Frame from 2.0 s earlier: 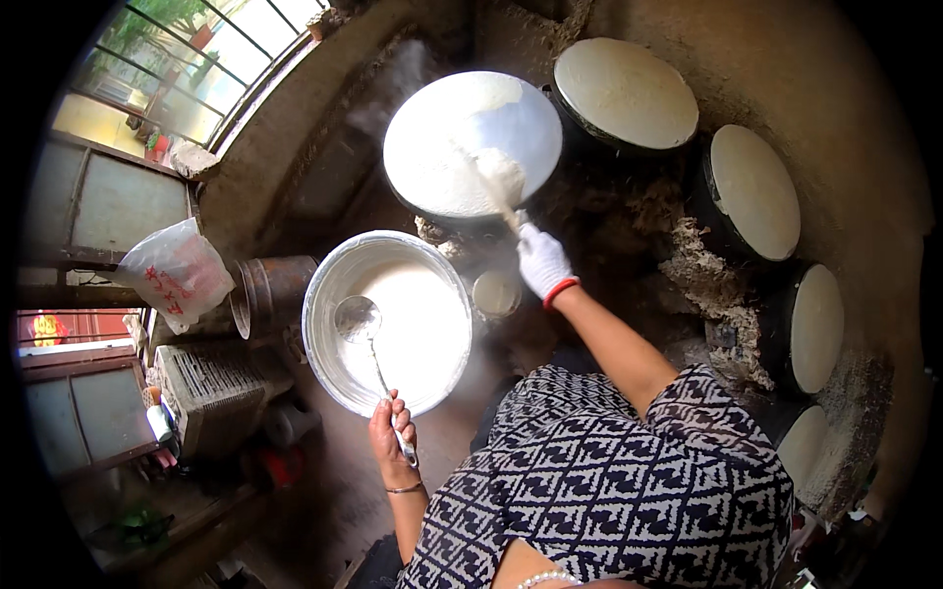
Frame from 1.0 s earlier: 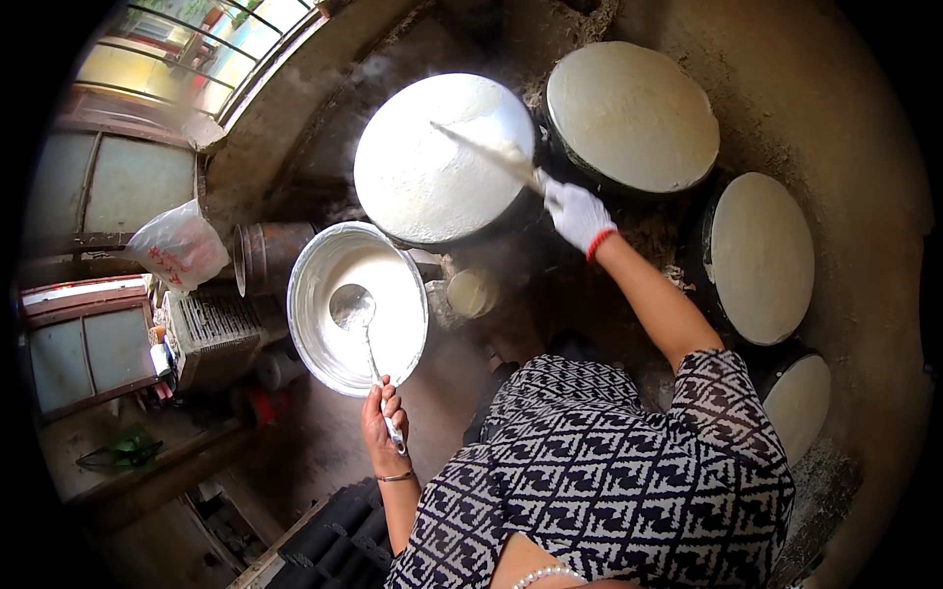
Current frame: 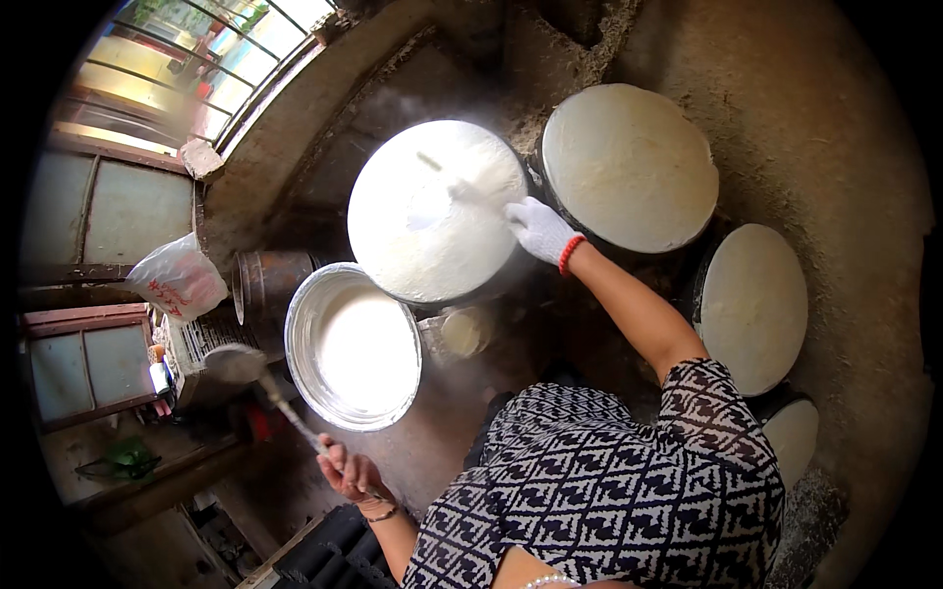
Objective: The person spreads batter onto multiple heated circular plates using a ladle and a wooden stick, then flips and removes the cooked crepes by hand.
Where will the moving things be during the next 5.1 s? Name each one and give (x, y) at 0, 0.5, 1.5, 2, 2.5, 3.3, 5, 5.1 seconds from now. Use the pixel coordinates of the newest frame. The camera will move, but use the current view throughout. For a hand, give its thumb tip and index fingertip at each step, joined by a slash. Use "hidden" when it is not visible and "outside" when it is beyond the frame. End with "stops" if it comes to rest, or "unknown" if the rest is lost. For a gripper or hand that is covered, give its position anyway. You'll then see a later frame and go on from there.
metal ladle: (276, 398) (345, 365) (389, 283) (314, 330) (346, 426) (500, 422) (471, 355) (471, 361)
wooden spreading stick: (469, 188) (508, 158) (432, 259) (475, 257) (412, 317) (463, 434) (431, 401) (432, 403)
thin round crepe: (629, 168) (629, 168) (629, 168) (629, 168) (629, 168) (629, 168) (702, 224) (700, 250)
left hand: (319, 452)/(328, 433) (347, 414)/(360, 401) (394, 300)/(403, 308) (309, 390)/(326, 376) (343, 444)/(355, 444) (479, 455)/(487, 449) (443, 414)/(454, 401) (443, 413)/(454, 401)
right hand: (515, 219)/(515, 215) (524, 226)/(525, 219) (455, 323)/(454, 312) (501, 290)/(491, 270) (476, 323)/(458, 314) (495, 475)/(531, 438) (748, 298)/(755, 295) (743, 318)/(751, 316)

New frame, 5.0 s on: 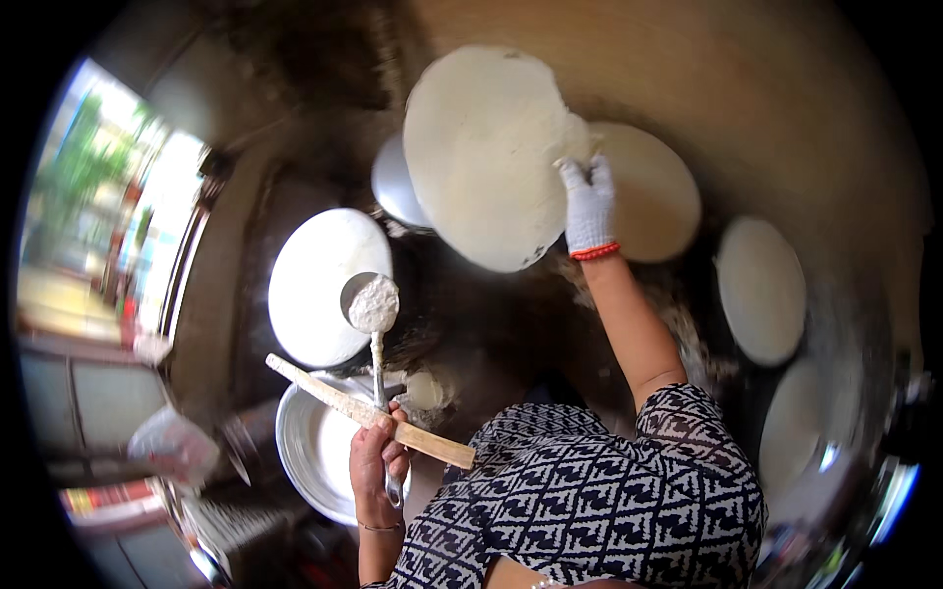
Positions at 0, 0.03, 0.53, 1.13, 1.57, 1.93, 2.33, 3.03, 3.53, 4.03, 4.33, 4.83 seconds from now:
metal ladle: (377, 361) (382, 366) (391, 519) (574, 431) (497, 319) (470, 330) (384, 473) (376, 462) (371, 445) (359, 444) (355, 462) (374, 461)
wooden spreading stick: (368, 415) (372, 418) (338, 541) (528, 514) (500, 379) (494, 388) (393, 493) (385, 477) (380, 457) (368, 457) (365, 476) (377, 476)
thin round crepe: (489, 156) (503, 172) (746, 492) (767, 351) (698, 292) stops
dark square wiping pad: hidden hidden hidden (728, 306) (728, 306) (645, 231) (577, 234) (278, 203) (278, 191) (278, 182) (281, 258) (336, 241)
left hand: (383, 421)/(390, 409) (385, 422)/(392, 410) (345, 542)/(373, 554) (521, 515)/(552, 498) (494, 383)/(509, 361) (490, 391)/(493, 370) (395, 480)/(398, 474) (384, 470)/(387, 465) (381, 447)/(381, 443) (369, 451)/(371, 444) (368, 471)/(370, 465) (376, 467)/(381, 462)
right hand: (557, 167)/(565, 161) (569, 183)/(576, 177) (794, 557)/(806, 539) (768, 373)/(772, 355) (668, 294)/(681, 270) (628, 246)/(640, 232) (590, 245)/(592, 234) (313, 230)/(302, 213) (252, 268)/(249, 269) (298, 172)/(302, 154) (319, 285)/(299, 269) (368, 258)/(355, 234)

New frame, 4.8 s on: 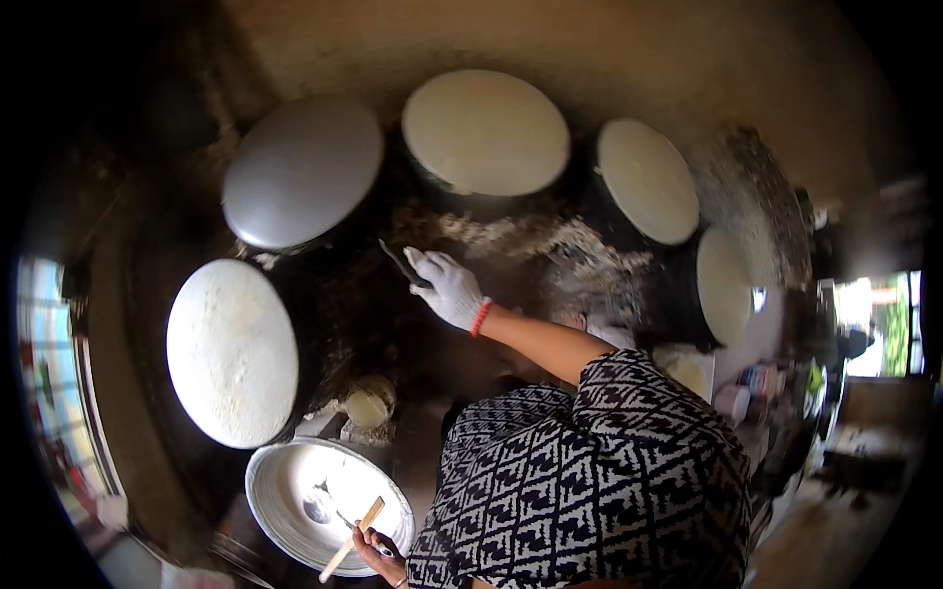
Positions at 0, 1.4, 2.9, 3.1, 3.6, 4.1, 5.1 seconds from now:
metal ladle: (346, 521) (357, 518) hidden hidden hidden (338, 501) (335, 509)
wooden spreading stick: (351, 540) (360, 530) (366, 486) hidden hidden hidden hidden
dark square wiping pad: (401, 264) (588, 377) (588, 377) (588, 377) (588, 377) (588, 377) hidden
left hand: (350, 529)/(355, 523) (361, 521)/(365, 521) (353, 467)/(359, 466) (352, 444)/(359, 442) (347, 415)/(354, 414) (335, 474)/(338, 473) (352, 504)/(358, 504)
right hand: (416, 290)/(412, 251) (423, 314)/(422, 317) (469, 314)/(470, 319) (501, 332)/(499, 336) (514, 344)/(513, 348) (547, 313)/(544, 313) (365, 487)/(351, 492)

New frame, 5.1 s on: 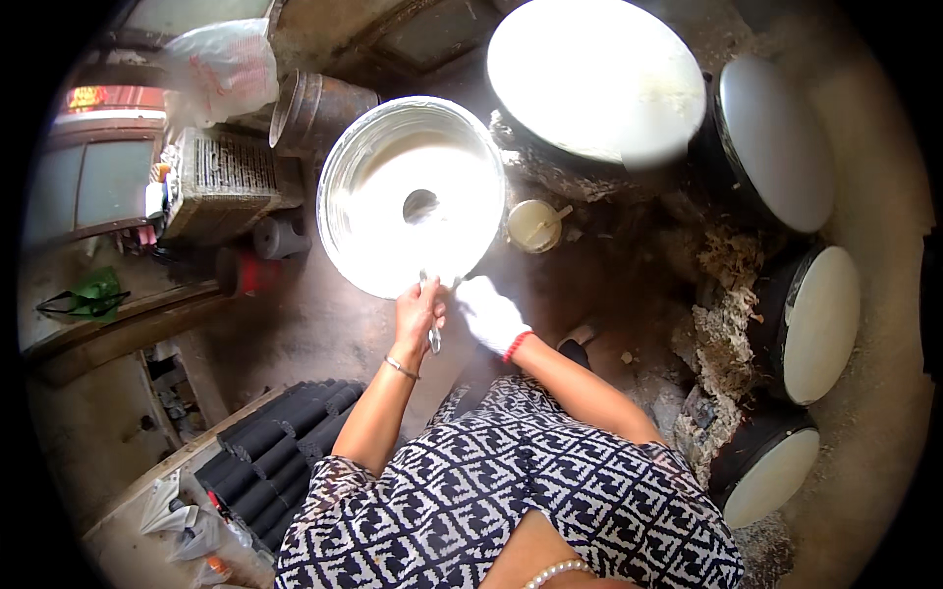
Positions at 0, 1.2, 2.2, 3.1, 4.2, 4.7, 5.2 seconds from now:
metal ladle: (423, 258) (399, 249) (186, 242) (295, 226) (710, 159) (817, 155) (810, 137)
wooden spreading stick: hidden (473, 279) (295, 165) (483, 216) (772, 201) (814, 222) (813, 203)
left hand: (437, 285)/(438, 293) (392, 279)/(392, 286) (207, 299)/(221, 302) (306, 269)/(322, 264) (669, 166)/(680, 189) (812, 162)/(806, 171) (796, 144)/(790, 139)
right hand: (470, 307)/(457, 284) (489, 309)/(487, 285) (369, 236)/(365, 241) (523, 316)/(521, 309) (746, 258)/(750, 256) (782, 273)/(785, 271) (799, 242)/(795, 242)

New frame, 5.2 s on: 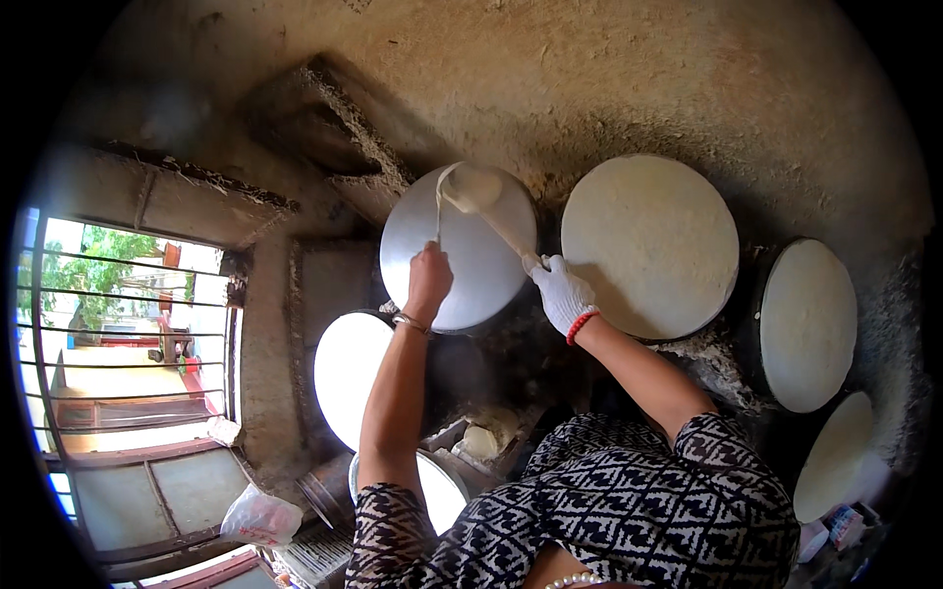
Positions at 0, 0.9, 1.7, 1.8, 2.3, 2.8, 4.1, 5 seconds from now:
metal ladle: (439, 224) (346, 342) (341, 372) (341, 373) (337, 402) (359, 409) (388, 433) (360, 483)
wooden spreading stick: (508, 236) (467, 214) (496, 218) (471, 233) (458, 213) (446, 222) (448, 272) (409, 311)
left hand: (442, 252)/(438, 254) (344, 379)/(357, 376) (345, 414)/(356, 406) (346, 415)/(356, 408) (347, 446)/(358, 437) (371, 453)/(382, 443) (414, 473)/(422, 460) (376, 518)/(381, 508)
right hand: (539, 274)/(545, 270) (488, 265)/(488, 253) (503, 274)/(504, 255) (486, 291)/(485, 267) (489, 247)/(485, 239) (479, 232)/(476, 231) (500, 244)/(496, 247) (424, 348)/(431, 358)

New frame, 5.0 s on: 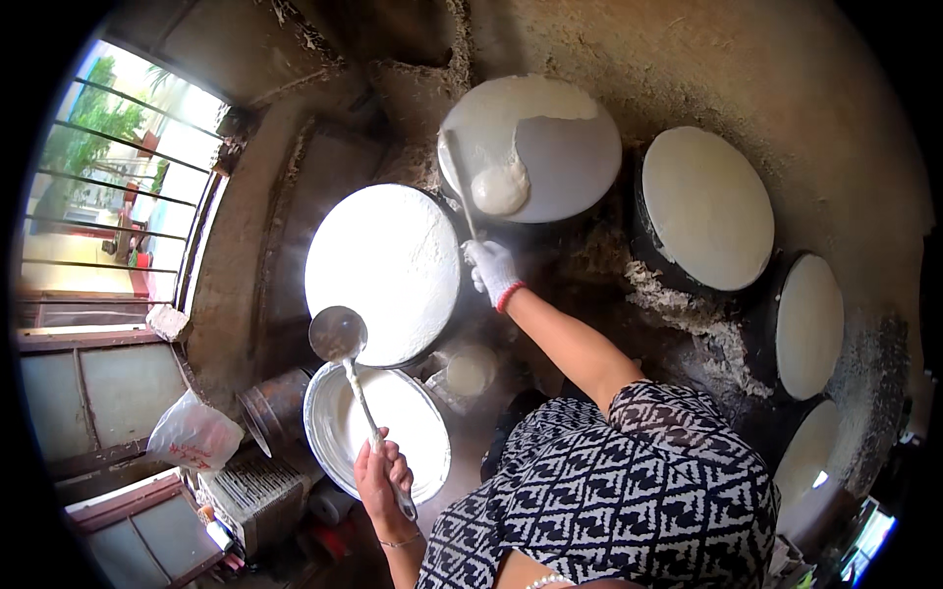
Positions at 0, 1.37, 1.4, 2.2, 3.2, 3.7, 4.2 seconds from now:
metal ladle: (359, 395) (380, 378) (382, 374) (428, 336) (460, 308) (445, 236) (487, 191)
wooden spreading stick: (463, 196) (546, 202) (560, 194) (544, 117) (606, 134) (555, 144) (549, 198)
left hand: (376, 445)/(384, 431) (392, 432)/(402, 417) (394, 432)/(404, 417) (438, 397)/(449, 382) (468, 363)/(479, 350) (435, 279)/(451, 281) (495, 215)/(497, 230)
right hand: (468, 242)/(471, 255) (587, 253)/(586, 228) (593, 253)/(592, 227) (576, 167)/(585, 175) (611, 173)/(609, 165) (590, 177)/(588, 175) (560, 261)/(564, 236)

